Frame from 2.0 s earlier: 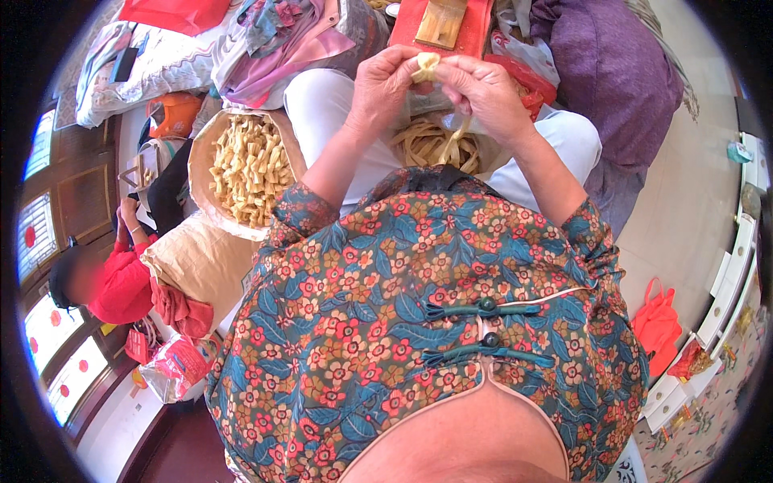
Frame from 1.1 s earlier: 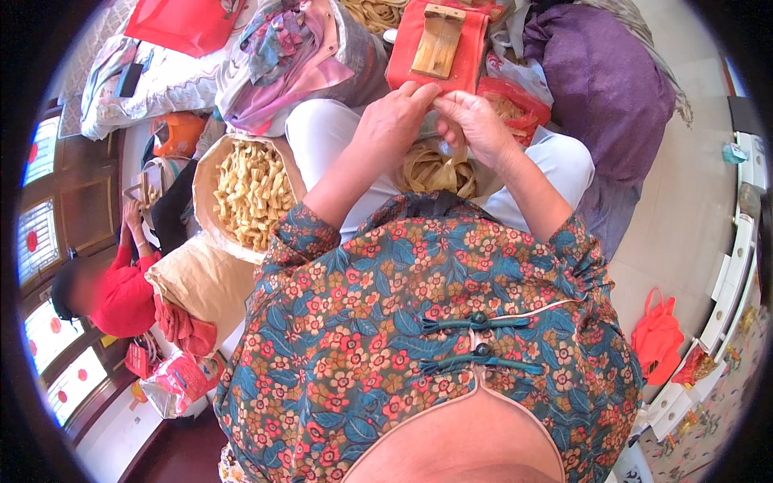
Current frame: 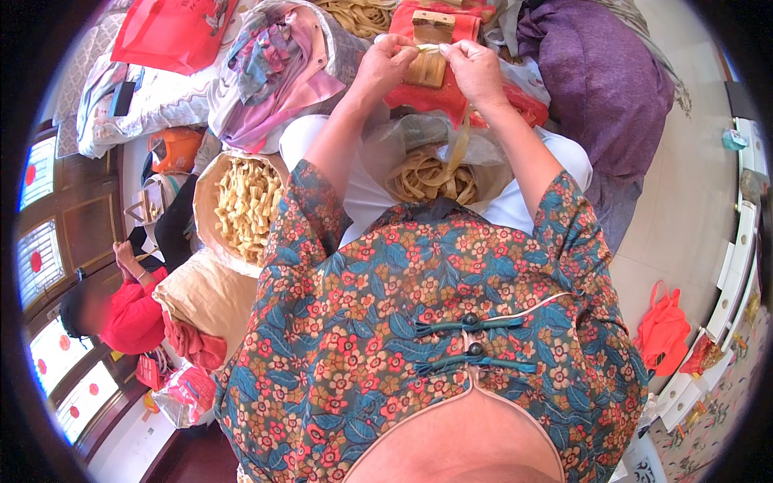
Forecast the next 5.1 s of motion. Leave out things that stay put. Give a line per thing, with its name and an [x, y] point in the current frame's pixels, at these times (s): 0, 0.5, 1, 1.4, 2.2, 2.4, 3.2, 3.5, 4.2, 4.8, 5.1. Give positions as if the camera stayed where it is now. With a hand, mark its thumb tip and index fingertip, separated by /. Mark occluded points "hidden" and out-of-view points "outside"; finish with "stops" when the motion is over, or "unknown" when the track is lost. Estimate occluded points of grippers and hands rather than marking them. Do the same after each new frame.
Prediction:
long yellow tofu skin strip: [463, 135] [436, 156] [422, 123] [422, 119] [448, 157] [456, 147] [444, 167] [458, 138] [459, 135] [423, 146] [426, 139]
first bunch of tofu skin knots: hidden [400, 114] [405, 121] hidden hidden hidden hidden hidden hidden [386, 131] hidden
left hand: [416, 50]/[411, 51] [422, 107]/[424, 130] [422, 123]/[430, 126] [396, 103]/[409, 90] [415, 92]/[418, 110] [421, 94]/[419, 116] [395, 104]/[393, 97] [406, 76]/[410, 77] [418, 51]/[411, 46] [407, 107]/[408, 99] [410, 111]/[415, 117]
right hand: [442, 50]/[447, 61] [420, 101]/[418, 93] [422, 95]/[420, 97] [420, 100]/[410, 112] [429, 87]/[424, 92] [458, 65]/[448, 84] [408, 116]/[410, 130] [430, 77]/[435, 90] [442, 56]/[451, 64] [418, 110]/[419, 103] [423, 102]/[424, 93]

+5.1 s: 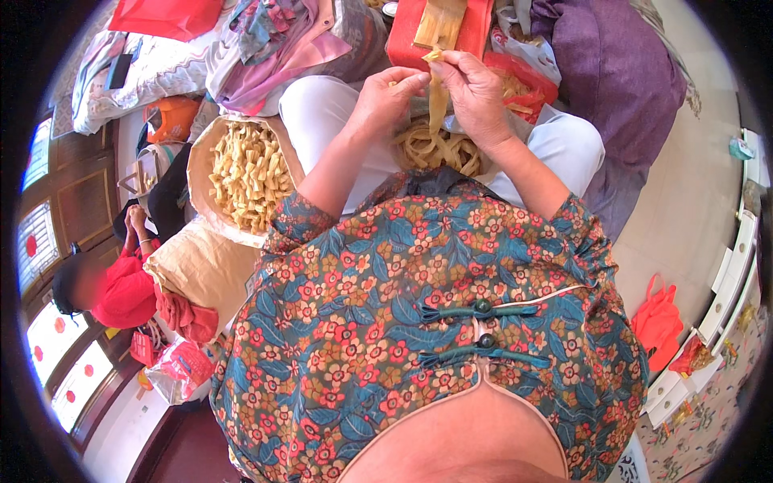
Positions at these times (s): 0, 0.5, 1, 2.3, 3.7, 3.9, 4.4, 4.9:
long yellow tofu skin strip: [437, 106] [421, 107] [430, 107] [479, 112] [473, 103] [466, 110] [463, 122] [424, 135]
first bunch of tofu skin knots: hidden hidden hidden hidden [401, 15] [416, 19] [205, 124] hidden
left hand: [421, 76]/[426, 84] [422, 81]/[424, 87] [408, 75]/[423, 60] [428, 59]/[425, 72] [426, 18]/[422, 18] [423, 21]/[409, 19] [221, 118]/[208, 128] [423, 100]/[445, 110]
right hand: [437, 67]/[438, 59] [419, 84]/[417, 84] [431, 64]/[426, 76] [492, 36]/[482, 48] [457, 17]/[456, 29] [454, 27]/[460, 34] [462, 58]/[465, 56] [419, 114]/[420, 103]

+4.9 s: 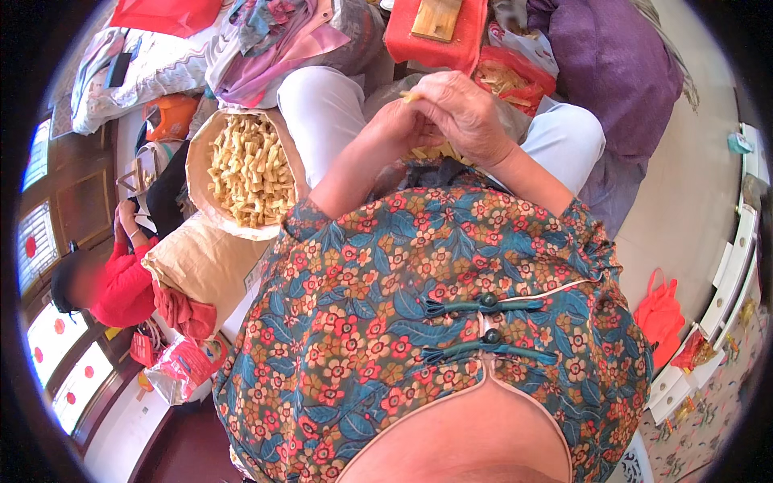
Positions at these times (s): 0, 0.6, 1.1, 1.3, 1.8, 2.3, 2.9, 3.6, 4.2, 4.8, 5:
long yellow tofu skin strip: [425, 123] [441, 111] [432, 73] [458, 130] [468, 122] [463, 131] [479, 120] [457, 122] [472, 84] [459, 97] [438, 96]
second bunch of tofu skin knots: hidden hidden hidden hidden hidden hidden hidden hidden hidden [391, 45] [416, 82]
left hand: [424, 89]/[445, 99] [423, 74]/[430, 66] [417, 67]/[433, 60] [415, 59]/[418, 47] [431, 60]/[430, 56] [436, 65]/[432, 57] [402, 54]/[401, 44] [406, 50]/[408, 42] [422, 7]/[422, 3] [418, 46]/[414, 57] [429, 72]/[430, 99]
right hand: [420, 102]/[421, 90] [445, 55]/[440, 66] [438, 64]/[438, 62] [428, 75]/[417, 80] [459, 40]/[456, 51] [450, 54]/[438, 66] [482, 36]/[476, 46] [425, 59]/[426, 71] [457, 10]/[457, 21] [453, 36]/[452, 38] [431, 65]/[428, 54]

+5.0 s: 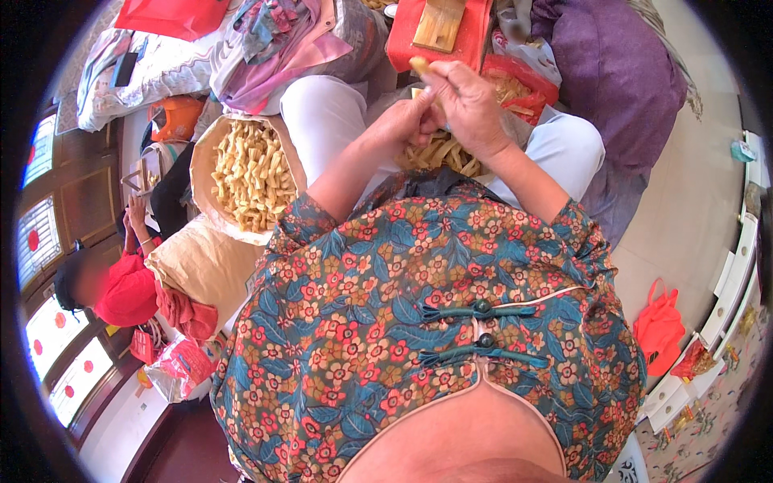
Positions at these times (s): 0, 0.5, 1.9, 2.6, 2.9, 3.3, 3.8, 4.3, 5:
long yellow tofu skin strip: [437, 109] [431, 100] [455, 132] [463, 131] [455, 137] [456, 110] [473, 98] [477, 105] [425, 147]
second bunch of tofu skin knots: [417, 93] [419, 92] [383, 71] [390, 69] [393, 59] [398, 41] [405, 16] [401, 46] [402, 128]
left hand: [429, 84]/[430, 111] [434, 99]/[441, 105] [414, 67]/[422, 86] [407, 71]/[405, 56] [417, 99]/[421, 80] [419, 52]/[420, 47] [425, 20]/[423, 21] [395, 18]/[419, 35] [420, 83]/[428, 96]
right hand: [430, 78]/[428, 67] [433, 68]/[436, 78] [438, 73]/[427, 75] [452, 63]/[453, 70] [435, 76]/[438, 80] [435, 48]/[439, 49] [454, 21]/[459, 32] [467, 38]/[466, 52] [413, 112]/[411, 100]

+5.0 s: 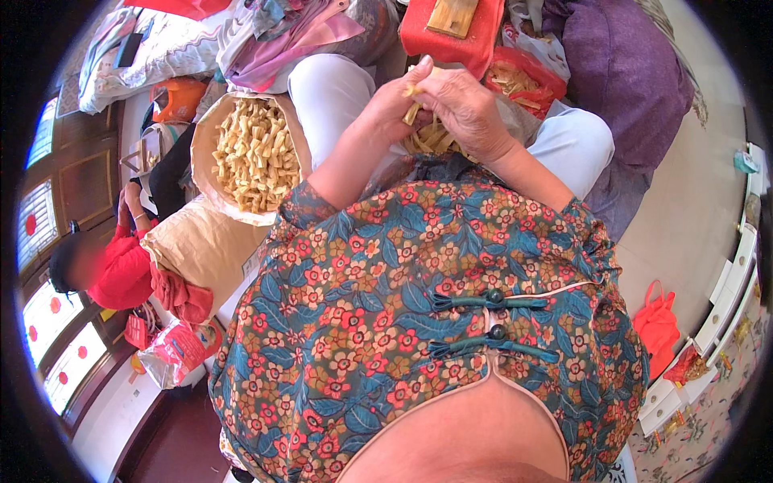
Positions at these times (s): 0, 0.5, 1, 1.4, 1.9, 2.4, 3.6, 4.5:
long yellow tofu skin strip: [435, 130] [441, 103] [438, 85] [459, 115] [467, 116] [460, 119] [474, 112] [489, 92]
second bunch of tofu skin knots: [412, 111] [422, 71] [412, 60] [410, 57] [418, 62] [420, 63] [401, 50] [406, 42]
left hand: [432, 67]/[439, 80] [428, 73]/[433, 67] [429, 61]/[439, 52] [432, 59]/[438, 57] [442, 61]/[442, 82] [453, 73]/[440, 72] [435, 60]/[425, 43] [429, 27]/[435, 23]
right hand: [425, 94]/[424, 82] [445, 52]/[443, 59] [443, 70]/[440, 74] [458, 60]/[444, 66] [458, 59]/[451, 66] [468, 61]/[460, 75] [470, 50]/[472, 57] [469, 30]/[469, 47]

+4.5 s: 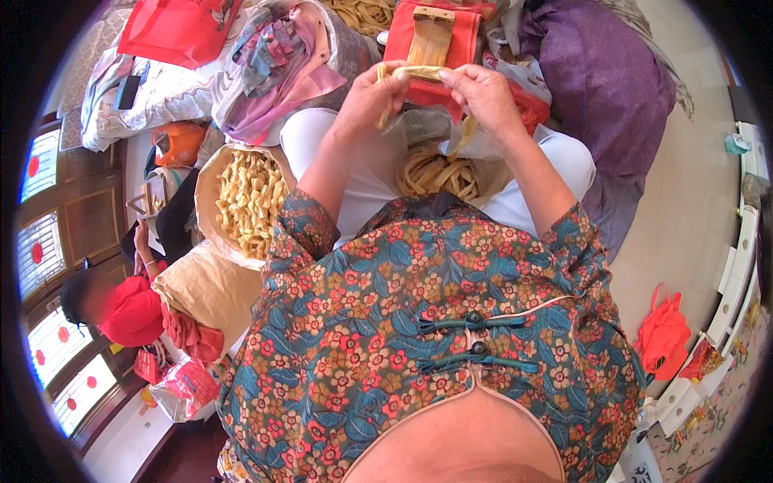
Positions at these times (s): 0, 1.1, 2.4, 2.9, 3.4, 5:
long yellow tofu skin strip: [466, 134] [465, 140] [453, 146] [509, 138] [563, 134] [442, 170]
left hand: [406, 75]/[412, 70] [338, 59]/[377, 66] [399, 178]/[403, 170] [376, 261]/[376, 263] [397, 262]/[394, 257] [366, 254]/[364, 255]
right hand: [442, 76]/[444, 91] [465, 80]/[465, 91] [530, 25]/[541, 45] unknown

